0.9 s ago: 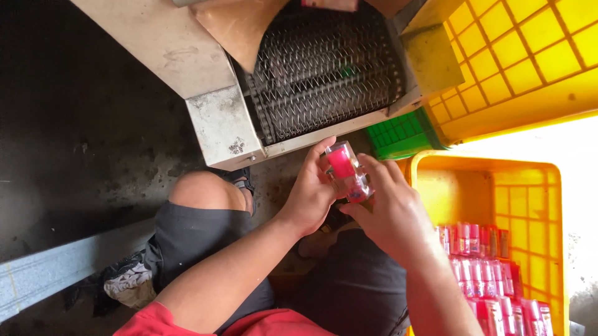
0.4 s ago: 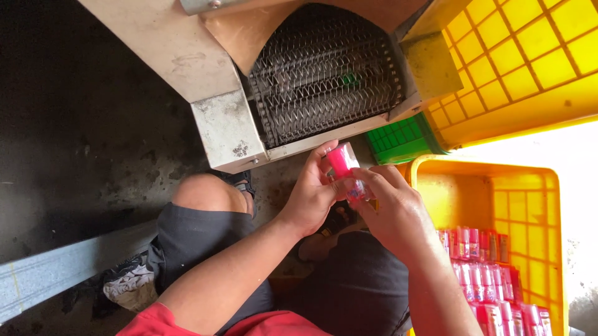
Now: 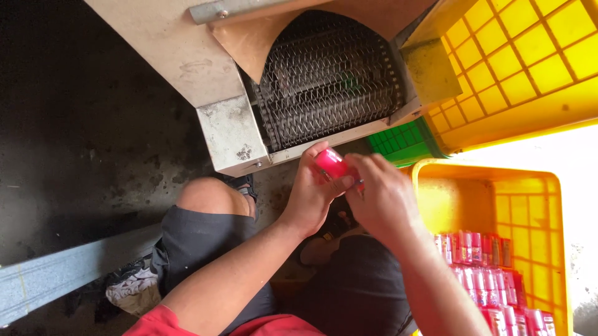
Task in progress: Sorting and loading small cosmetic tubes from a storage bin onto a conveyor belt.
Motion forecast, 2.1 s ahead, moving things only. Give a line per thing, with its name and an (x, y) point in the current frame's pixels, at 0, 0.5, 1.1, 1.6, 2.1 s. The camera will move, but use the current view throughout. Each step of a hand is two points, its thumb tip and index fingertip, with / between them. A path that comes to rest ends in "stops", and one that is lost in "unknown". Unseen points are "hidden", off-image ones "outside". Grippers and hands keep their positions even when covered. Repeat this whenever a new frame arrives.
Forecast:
pink cosmetic tube in clear wrap: (339, 171) (332, 66) hidden hidden hidden
bunch of pink cosmetic tubes: hidden hidden (557, 314) (527, 306) (523, 303)
left hand: (352, 179)/(327, 144) (358, 191)/(343, 152) (441, 242)/(450, 213) (499, 322)/(463, 288) (501, 305)/(497, 304)
right hand: (345, 182)/(346, 160) (352, 75)/(344, 50) (519, 311)/(532, 293) (502, 300)/(533, 302) (503, 298)/(523, 302)

